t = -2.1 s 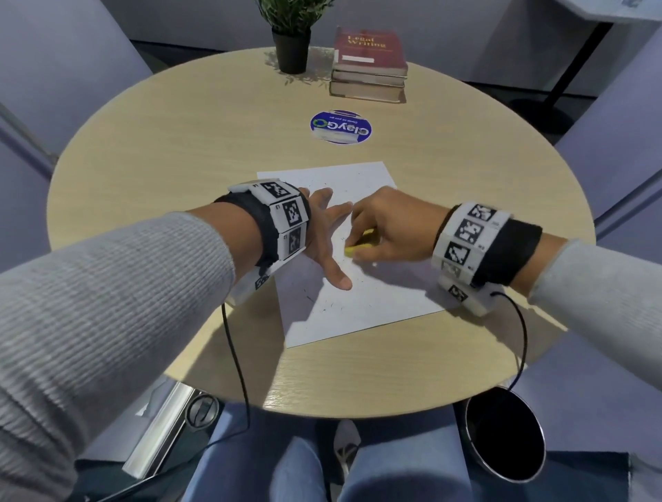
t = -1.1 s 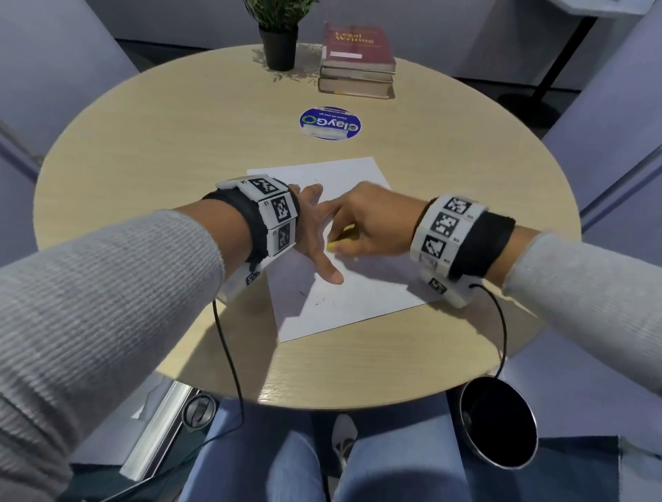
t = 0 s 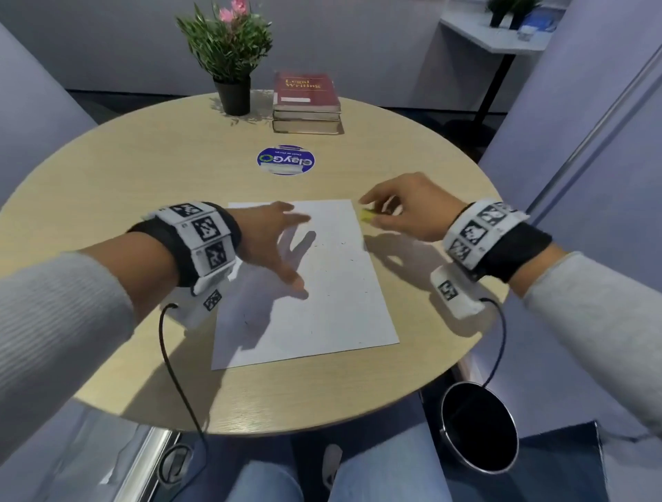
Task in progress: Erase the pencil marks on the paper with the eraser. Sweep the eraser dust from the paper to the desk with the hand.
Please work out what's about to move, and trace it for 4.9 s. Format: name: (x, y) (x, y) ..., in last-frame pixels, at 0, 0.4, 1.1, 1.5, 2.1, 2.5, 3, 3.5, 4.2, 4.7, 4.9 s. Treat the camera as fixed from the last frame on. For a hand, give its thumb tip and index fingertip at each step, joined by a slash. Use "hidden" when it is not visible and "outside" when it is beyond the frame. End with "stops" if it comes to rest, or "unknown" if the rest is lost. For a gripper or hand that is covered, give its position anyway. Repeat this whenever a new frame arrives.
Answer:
yellow eraser: (369, 215) (457, 232) (460, 238) stops
white sheet of paper: (302, 273) (297, 272) (297, 272) (297, 272) (297, 272) (297, 272) (288, 272) (273, 283) (287, 293) (288, 294) (287, 298)
eraser dust: (316, 279) (316, 279) (316, 279) (281, 261) (298, 267) (296, 264) (285, 264) (286, 269) (275, 264) (281, 264) (282, 271)
left hand: (301, 285)/(306, 214) (279, 234)/(300, 190) (219, 405)/(208, 370) (230, 426)/(222, 376) (234, 424)/(225, 379) (234, 428)/(223, 380) (230, 438)/(221, 389) outside outside/(261, 400) (284, 495)/(255, 403) (272, 472)/(249, 411)
right hand: (367, 218)/(360, 202) (452, 233)/(463, 222) (258, 383)/(254, 320) (288, 353)/(298, 291) (255, 379)/(270, 313) (264, 400)/(277, 325) (366, 330)/(388, 284) (179, 407)/(174, 347) (308, 336)/(318, 287) (334, 326)/(343, 278) (256, 390)/(256, 324)

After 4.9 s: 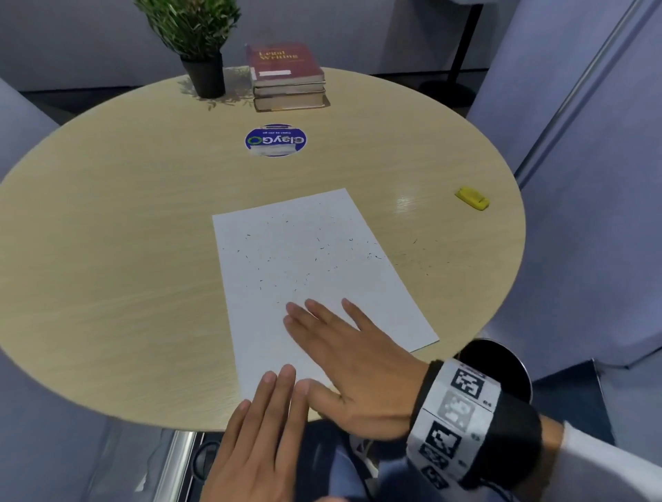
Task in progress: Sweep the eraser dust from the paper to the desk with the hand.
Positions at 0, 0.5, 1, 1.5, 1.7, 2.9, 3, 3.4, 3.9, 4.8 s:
white sheet of paper: (308, 284) (307, 294) (321, 309) (323, 310) (323, 312) (335, 327) (336, 329) (339, 340) (345, 336) (345, 339)
eraser dust: (310, 256) (267, 266) (296, 261) (294, 264) (337, 258) (344, 258) (345, 258) (361, 257) (347, 260) (355, 237)
left hand: (335, 456)/(294, 400) (329, 491)/(278, 391) (293, 432)/(307, 396) (308, 445)/(306, 405) (346, 489)/(306, 413) (298, 483)/(284, 393) (304, 474)/(286, 397) (276, 448)/(284, 422) (266, 499)/(262, 444) (292, 467)/(300, 416)
right hand: (303, 379)/(287, 314) (327, 325)/(312, 260) (316, 339)/(304, 286) (346, 318)/(336, 265) (300, 398)/(271, 336) (251, 443)/(223, 356) (279, 400)/(258, 324) (243, 468)/(211, 383) (217, 430)/(198, 351) (235, 327)/(237, 269)

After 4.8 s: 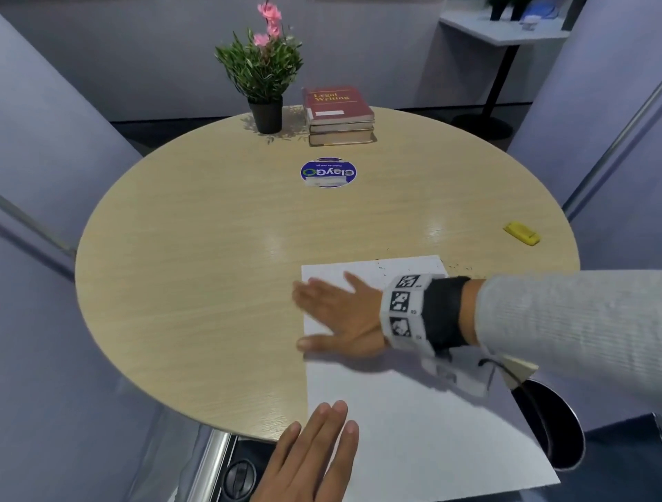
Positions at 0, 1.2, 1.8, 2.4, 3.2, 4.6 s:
eraser dust: (414, 267) (440, 275) (441, 257) (462, 262) stops
left hand: (351, 488)/(355, 438) (343, 480)/(363, 437) (344, 494)/(361, 439) (343, 499)/(359, 439) (351, 498)/(344, 442) (333, 487)/(344, 443)
right hand: (298, 344)/(298, 290) (346, 373)/(337, 302) (420, 319)/(418, 262) (449, 400)/(411, 321) (327, 335)/(327, 268) (268, 466)/(236, 389)

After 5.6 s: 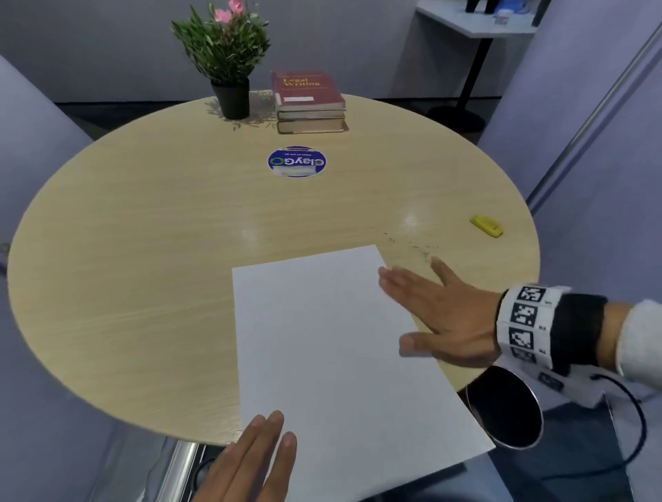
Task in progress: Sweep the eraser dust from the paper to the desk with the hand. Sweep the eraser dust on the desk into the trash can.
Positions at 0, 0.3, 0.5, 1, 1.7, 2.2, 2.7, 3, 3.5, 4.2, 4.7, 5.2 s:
yellow eraser: (487, 226) (487, 226) (487, 226) (487, 226) (487, 226) (487, 226) (487, 225) (486, 225) (476, 213) (487, 204) stops
white sheet of paper: (336, 362) (288, 358) (275, 352) (233, 318) (246, 301) (249, 295) (237, 287) stops
left hand: (289, 470)/(295, 437) (261, 477)/(263, 436) (253, 495)/(249, 438) (200, 444)/(202, 364) (192, 386)/(193, 350) (210, 376)/(203, 344) (283, 390)/(272, 360) (357, 387)/(338, 362) (434, 454)/(391, 404) (463, 429)/(425, 349) unknown
right hand: (400, 347)/(381, 281) (384, 396)/(356, 313) (403, 300)/(401, 248) (366, 295)/(376, 241) (294, 276)/(316, 226) (374, 275)/(391, 227) (439, 244)/(434, 200) (493, 227)/(490, 202) (473, 219)/(472, 203) (547, 322)/(552, 306) unknown

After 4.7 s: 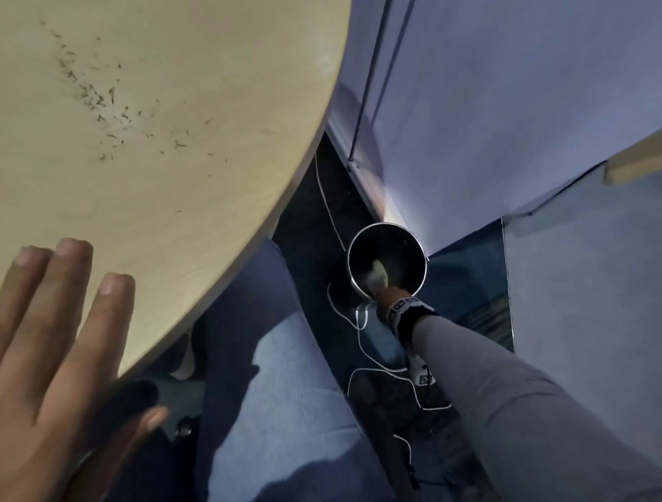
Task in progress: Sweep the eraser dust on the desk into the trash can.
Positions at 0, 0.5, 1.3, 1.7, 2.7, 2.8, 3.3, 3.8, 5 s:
black trash can with silver rim: hidden hidden (377, 246) (361, 239) (360, 251) (361, 252) (341, 254) (339, 257) (350, 270)
eraser dust: (103, 104) (103, 104) (103, 104) (84, 94) (7, 57) outside hidden hidden (96, 153)

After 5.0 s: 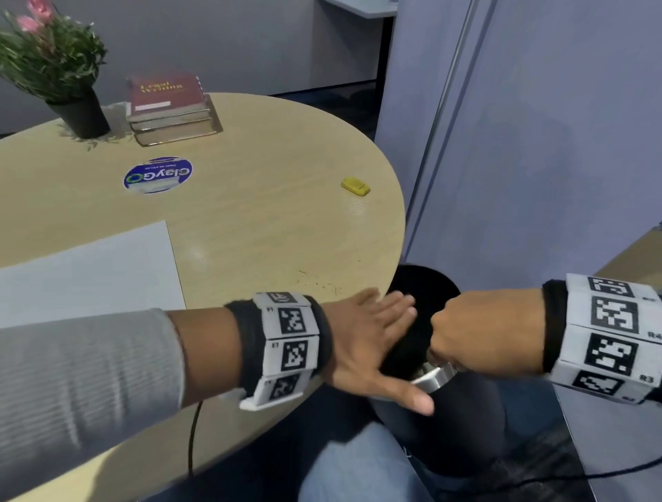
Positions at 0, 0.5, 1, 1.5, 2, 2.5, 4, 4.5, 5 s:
black trash can with silver rim: (419, 347) (418, 346) (406, 347) (405, 347) (412, 343) (404, 347) hidden hidden (431, 364)
left hand: (429, 398)/(417, 302) (443, 392)/(429, 303) (374, 380)/(349, 286) (377, 403)/(366, 302) (406, 454)/(414, 340) (392, 472)/(386, 344) unknown
right hand: (454, 353)/(455, 364) (451, 356)/(451, 366) (442, 349)/(448, 363) (444, 348)/(454, 365) (436, 357)/(454, 369) (438, 355)/(447, 370) unknown

